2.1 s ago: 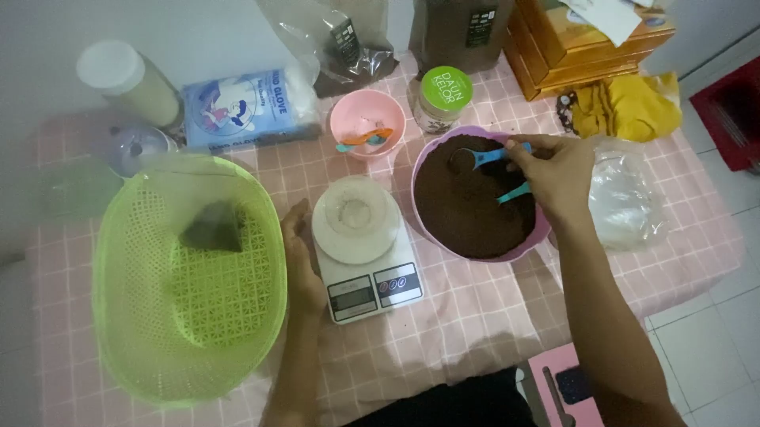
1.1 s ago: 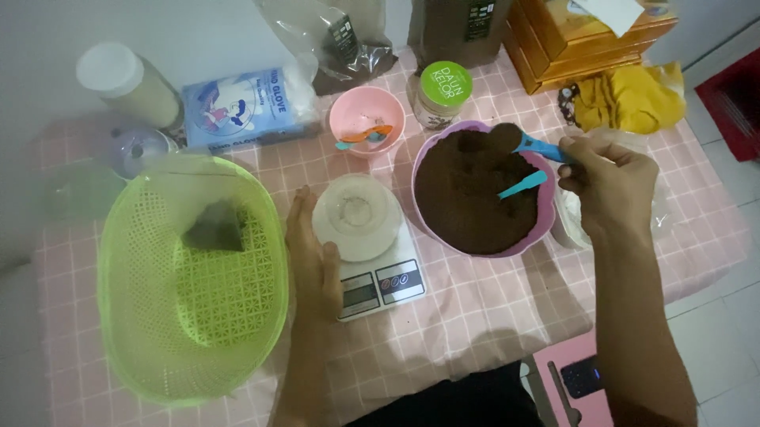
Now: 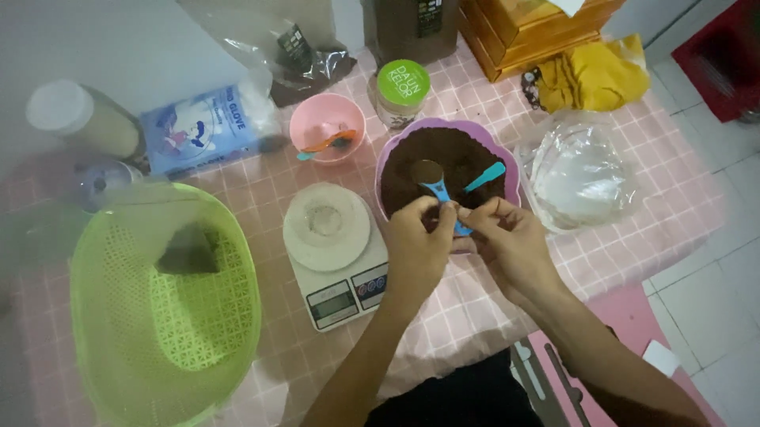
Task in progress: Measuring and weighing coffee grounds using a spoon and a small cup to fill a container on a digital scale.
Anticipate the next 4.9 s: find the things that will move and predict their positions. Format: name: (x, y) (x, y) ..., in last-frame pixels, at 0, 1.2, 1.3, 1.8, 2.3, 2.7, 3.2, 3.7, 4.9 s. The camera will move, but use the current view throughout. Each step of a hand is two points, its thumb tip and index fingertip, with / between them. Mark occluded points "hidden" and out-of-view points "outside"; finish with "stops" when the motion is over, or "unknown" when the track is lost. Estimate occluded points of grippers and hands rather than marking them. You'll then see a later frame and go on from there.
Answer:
blue measuring scoop: (442, 195) (421, 195) (420, 195) (414, 194) (404, 190) (392, 184) (389, 178) (390, 173) (393, 169)
turquoise plastic spoon: (482, 179) (463, 180) (450, 189) (454, 188) (491, 160) (480, 217) (464, 189) (471, 177) (470, 206)
left hand: (450, 203)/(452, 220) (411, 198)/(420, 204) (413, 198)/(422, 204) (412, 198)/(426, 197) (398, 199)/(410, 205) (383, 192)/(393, 203) (380, 186)/(391, 189) (381, 181)/(397, 183) (386, 174)/(398, 191)
right hand: (451, 209)/(463, 219) (475, 194)/(473, 177) (460, 203)/(458, 185) (468, 201)/(466, 186) (503, 167)/(502, 159) (502, 218)/(493, 210) (486, 193)/(481, 182) (483, 185)/(482, 177) (495, 210)/(487, 191)

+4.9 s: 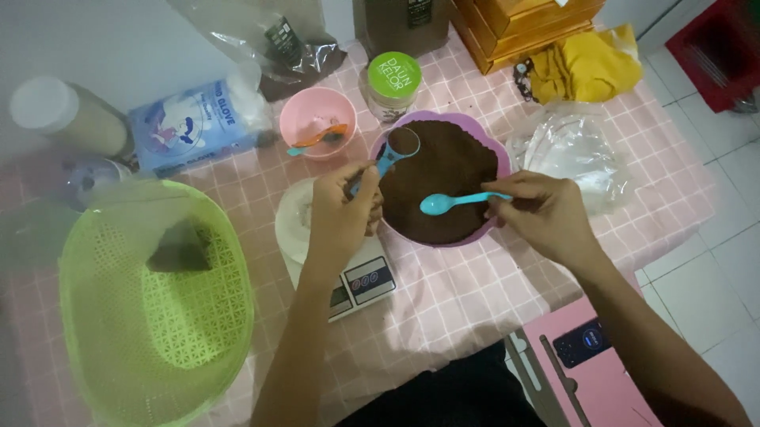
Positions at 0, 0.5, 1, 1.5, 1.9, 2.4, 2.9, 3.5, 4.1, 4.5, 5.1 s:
turquoise plastic spoon: (463, 199) (440, 205) (449, 162) (443, 139) (457, 129) (492, 178) (493, 158) (473, 193) (473, 160) (455, 145) (441, 135)
left hand: (377, 168)/(390, 185) (376, 173)/(390, 175) (372, 175)/(383, 169) (373, 171)/(386, 169) (378, 173)/(391, 171) (375, 171)/(387, 183) (379, 172)/(386, 191) (381, 171)/(390, 182) (382, 174)/(397, 173) (374, 172)/(389, 171) (376, 168)/(391, 169)
right hand: (487, 202)/(479, 184) (460, 200)/(461, 184) (470, 164)/(475, 143) (460, 136)/(464, 127) (481, 129)/(482, 122) (531, 171)/(525, 160) (523, 152)/(525, 144) (508, 191)/(501, 180) (491, 161)/(496, 147) (469, 144)/(471, 132) (451, 125)/(455, 123)

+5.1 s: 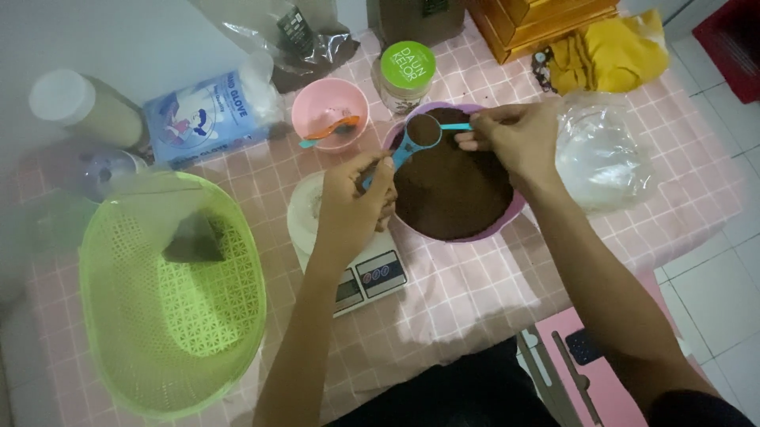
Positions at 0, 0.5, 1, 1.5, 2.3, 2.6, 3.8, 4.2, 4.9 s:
blue measuring scoop: (403, 152) (400, 151) (405, 153) (409, 155) (417, 158) (414, 158) (413, 165) (406, 164) (400, 166)
turquoise plastic spoon: (456, 127) (438, 193) (501, 178) (483, 188) (522, 126) (502, 148) (483, 98) (503, 147) (475, 168)
left hand: (389, 161)/(404, 162) (386, 163)/(399, 159) (394, 161)/(396, 186) (397, 166)/(406, 179) (406, 165)/(419, 176) (402, 167)/(408, 184) (402, 172)/(414, 181) (393, 172)/(406, 184) (388, 174)/(402, 175)
right hand: (466, 117)/(470, 115) (466, 184)/(459, 182) (529, 166)/(527, 160) (497, 168)/(499, 167) (530, 94)/(543, 106) (511, 120)/(507, 117) (490, 63)/(500, 81) (510, 113)/(514, 122) (489, 142)/(494, 133)

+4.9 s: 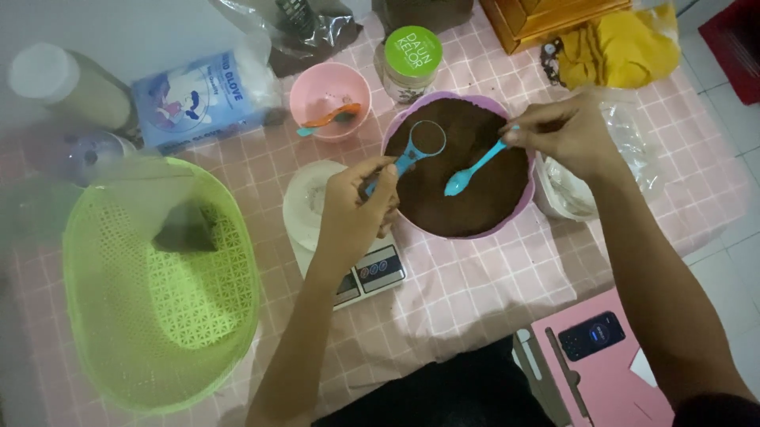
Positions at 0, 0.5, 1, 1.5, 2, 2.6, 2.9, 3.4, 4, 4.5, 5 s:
blue measuring scoop: (406, 159) (405, 165) (425, 173) (418, 178) (441, 189) (438, 182) (422, 181) (342, 202) (335, 201) (329, 203) (327, 207)
turquoise plastic spoon: (481, 163) (510, 112) (531, 151) (502, 149) (490, 156) stops
left hand: (393, 167)/(407, 168) (394, 173)/(406, 181) (413, 180)/(424, 196) (406, 186)/(422, 188) (434, 195)/(447, 194) (422, 192)/(431, 177) (382, 259)/(372, 226) (294, 307)/(282, 271) (282, 294)/(260, 258) (285, 277)/(260, 242) (274, 279)/(259, 239)
right hand: (497, 137)/(504, 127) (547, 98)/(544, 109) (574, 137)/(569, 138) (517, 129)/(525, 127) (460, 199)/(448, 215) (435, 198)/(428, 211) (418, 193)/(411, 202) (348, 203)/(359, 232) (342, 211)/(341, 204) (335, 210)/(338, 206) (333, 214)/(330, 209)

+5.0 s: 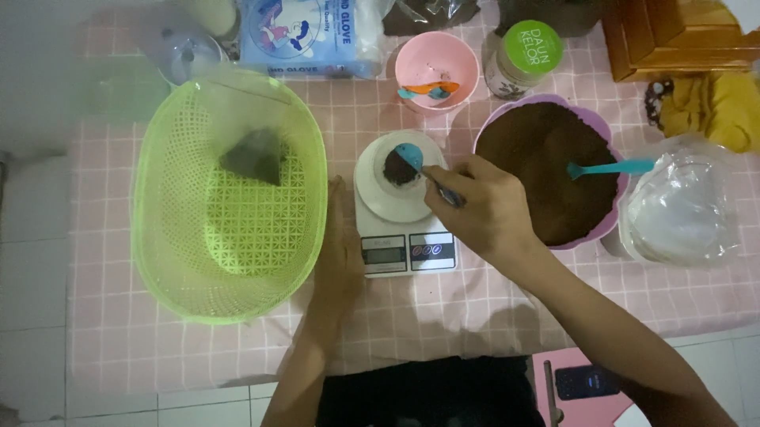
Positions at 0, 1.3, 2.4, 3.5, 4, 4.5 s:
blue measuring scoop: (423, 170) (624, 145) (547, 153) (587, 138) (450, 159) (434, 162)
right hand: (426, 178)/(425, 173) (653, 123)/(642, 155) (541, 159)/(550, 164) (625, 125)/(612, 169) (453, 142)/(445, 188) (442, 172)/(429, 169)

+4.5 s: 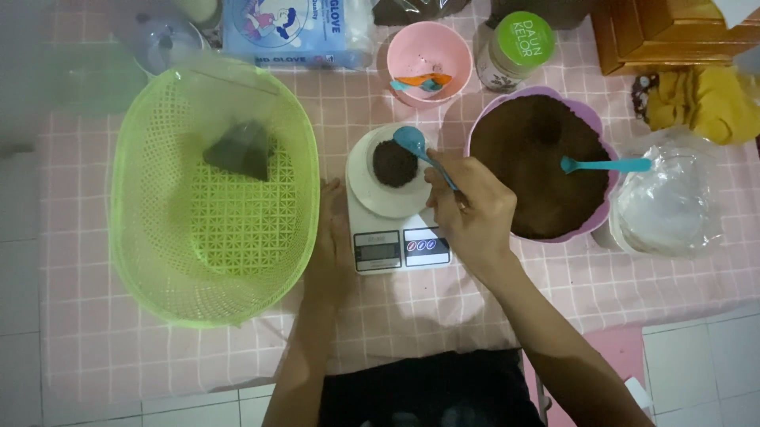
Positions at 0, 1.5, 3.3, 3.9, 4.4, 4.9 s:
blue measuring scoop: (427, 158) (443, 162) (587, 124) stops
small clear plastic pouch: hidden hidden hidden hidden (675, 196) (603, 142)
left hand: (336, 216)/(337, 184) (346, 220)/(336, 188) (384, 218)/(374, 176) unknown
right hand: (439, 169)/(425, 166) (462, 159)/(454, 159) (642, 209)/(661, 177) (618, 183)/(640, 149) (668, 186)/(675, 166) (589, 180)/(643, 132)

